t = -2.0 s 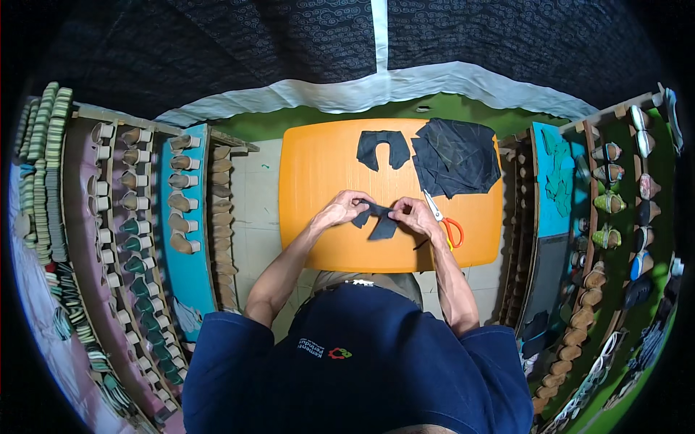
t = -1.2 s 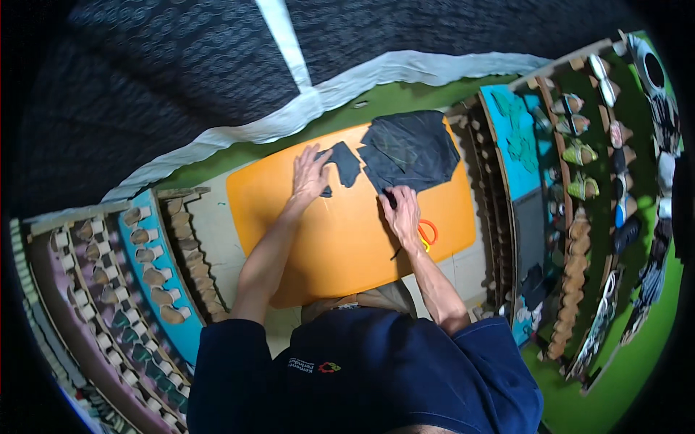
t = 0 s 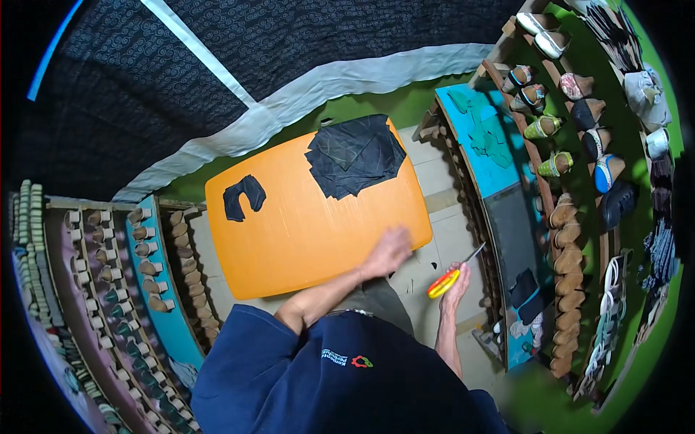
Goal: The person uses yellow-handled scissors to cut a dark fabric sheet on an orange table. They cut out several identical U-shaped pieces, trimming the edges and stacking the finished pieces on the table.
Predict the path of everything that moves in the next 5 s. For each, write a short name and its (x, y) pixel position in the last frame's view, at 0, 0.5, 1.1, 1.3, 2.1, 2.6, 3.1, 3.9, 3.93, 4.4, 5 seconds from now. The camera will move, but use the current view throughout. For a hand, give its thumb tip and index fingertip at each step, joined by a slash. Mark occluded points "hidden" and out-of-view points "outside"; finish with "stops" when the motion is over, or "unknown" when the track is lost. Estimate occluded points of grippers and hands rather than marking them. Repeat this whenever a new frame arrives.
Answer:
yellow and red handled scissors: (453, 275) (464, 285) (386, 248) (366, 238) (372, 236) (344, 288) (334, 281) (345, 275) stops
dark fabric sheet: (345, 145) (339, 145) (302, 231) (302, 231) (302, 231) (302, 231) (310, 229) (325, 232) stops
left hand: (403, 249)/(406, 240) (335, 160)/(330, 152) (291, 269)/(282, 257) (299, 270)/(286, 258) (315, 269)/(308, 253) (318, 267)/(313, 257) (317, 241)/(315, 231) (339, 247)/(331, 238) stops
right hand: (465, 264)/(458, 262) (468, 273)/(460, 275) (386, 235)/(392, 231) (369, 224)/(377, 218) (393, 246)/(394, 227) (344, 284)/(362, 291) (342, 271)/(350, 288) stops

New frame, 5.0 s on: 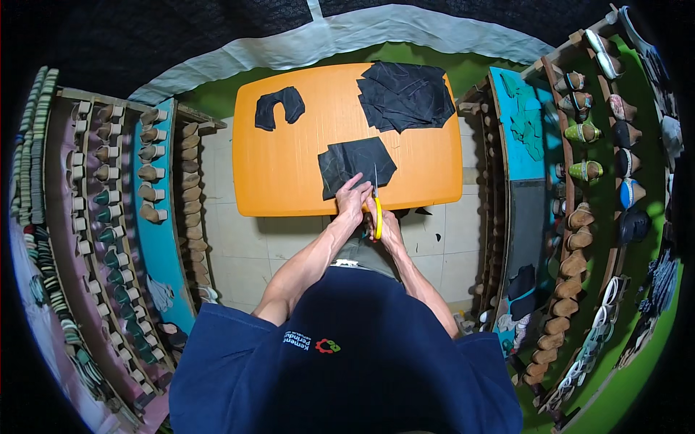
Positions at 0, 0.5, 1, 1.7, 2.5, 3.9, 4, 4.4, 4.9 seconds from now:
dark fabric sheet: (356, 165) (356, 168) (355, 170) (343, 174) (344, 176) (350, 176) (350, 176) (351, 176) (346, 169)
left hand: (367, 184)/(361, 173) (367, 189)/(361, 178) (366, 189)/(360, 181) (350, 192)/(343, 176) (351, 194)/(344, 177) (358, 192)/(350, 177) (358, 192)/(350, 178) (356, 192)/(348, 176) (337, 184)/(329, 174)

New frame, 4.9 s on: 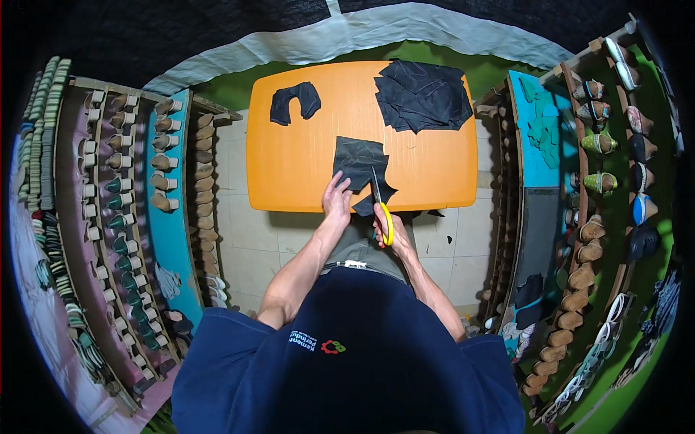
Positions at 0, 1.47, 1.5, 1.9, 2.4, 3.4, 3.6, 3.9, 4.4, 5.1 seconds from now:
dark fabric sheet: (361, 167) (371, 175) (371, 175) (372, 179) (373, 180) (366, 177) (364, 176) (363, 175) (363, 170) (357, 168)
left hand: (350, 182)/(343, 171) (363, 193)/(362, 176) (363, 194)/(362, 176) (361, 196)/(363, 178) (362, 193)/(363, 173) (351, 187)/(364, 170) (352, 189)/(366, 169) (351, 189)/(366, 167) (352, 182)/(367, 160) (347, 175)/(359, 155)
right hand: (377, 204)/(378, 225) (379, 214)/(383, 236) (379, 215)/(384, 236) (380, 219)/(395, 237) (380, 220)/(394, 237) (384, 219)/(397, 233) (383, 214)/(390, 230) (382, 212)/(386, 229) (380, 208)/(385, 222) (377, 207)/(384, 219)

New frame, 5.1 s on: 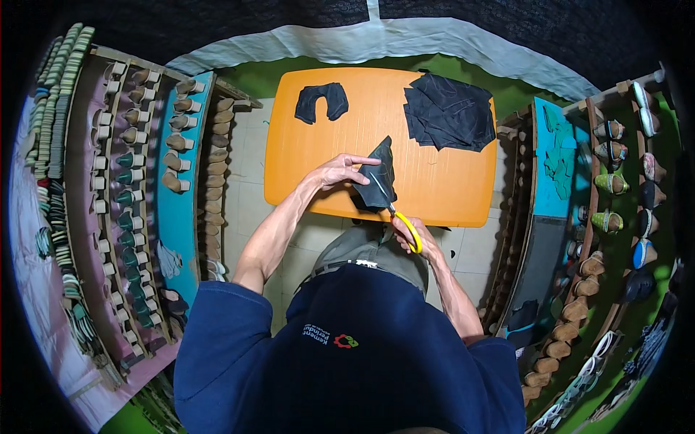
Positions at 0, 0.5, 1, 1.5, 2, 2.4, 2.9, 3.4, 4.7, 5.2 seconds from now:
left hand: (367, 183)/(380, 164) (365, 182)/(377, 165) (367, 185)/(376, 164) (373, 183)/(376, 160) (372, 185)/(379, 161) (373, 185)/(375, 157) (370, 181)/(371, 159) (374, 187)/(372, 161) (371, 198)/(381, 175) (377, 194)/(383, 168)

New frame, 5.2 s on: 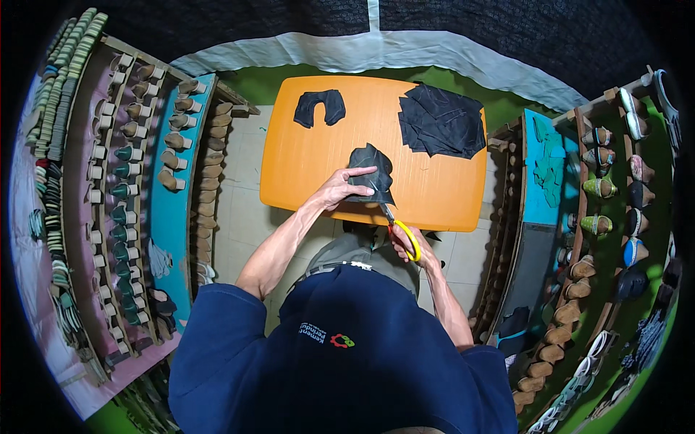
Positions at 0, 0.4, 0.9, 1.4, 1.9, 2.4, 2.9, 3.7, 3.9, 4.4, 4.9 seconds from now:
dark fabric sheet: (371, 175) (369, 177) (371, 179) (371, 182) (373, 180) (372, 180) (372, 184) (373, 187) (374, 188) (362, 165) (371, 158)
left hand: (371, 195)/(377, 171) (369, 192)/(375, 169) (371, 195)/(378, 170) (371, 199)/(380, 173) (374, 195)/(379, 169) (372, 188)/(373, 164) (372, 194)/(371, 164) (375, 194)/(372, 165) (376, 195)/(373, 166) (360, 156)/(362, 141) (371, 152)/(375, 133)
right hand: (393, 225)/(393, 239) (393, 225)/(391, 240) (394, 223)/(387, 241) (392, 224)/(388, 242) (391, 223)/(390, 240) (386, 225)/(392, 241) (381, 222)/(384, 239) (378, 217)/(382, 235) (378, 216)/(383, 234) (385, 236)/(383, 246) (399, 218)/(378, 228)

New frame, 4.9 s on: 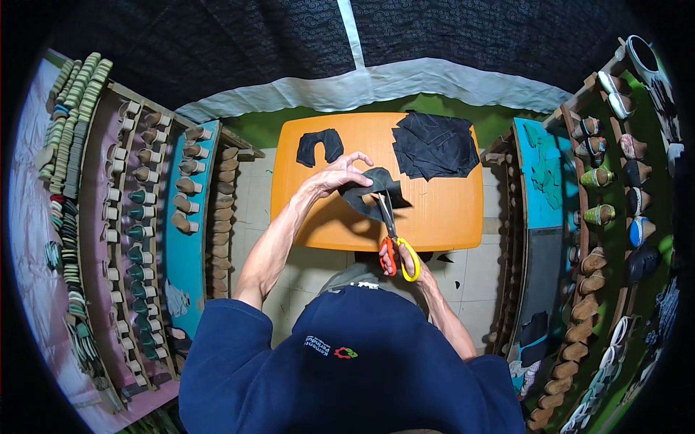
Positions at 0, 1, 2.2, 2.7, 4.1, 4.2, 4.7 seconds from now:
yellow and red handled scissors: (393, 238) (397, 225) (382, 214) (383, 216) (388, 209) stops
dark fabric sheet: (369, 190) (379, 186) (353, 169) (349, 170) (361, 168) stops
left hand: (368, 184)/(370, 166) (374, 186)/(372, 174) (364, 174)/(353, 154) (362, 177)/(348, 156) (369, 181)/(362, 161) stops
right hand: (401, 242)/(383, 254) (391, 230)/(393, 245) (377, 219)/(376, 232) (375, 221)/(379, 238) (382, 215)/(385, 232) stops

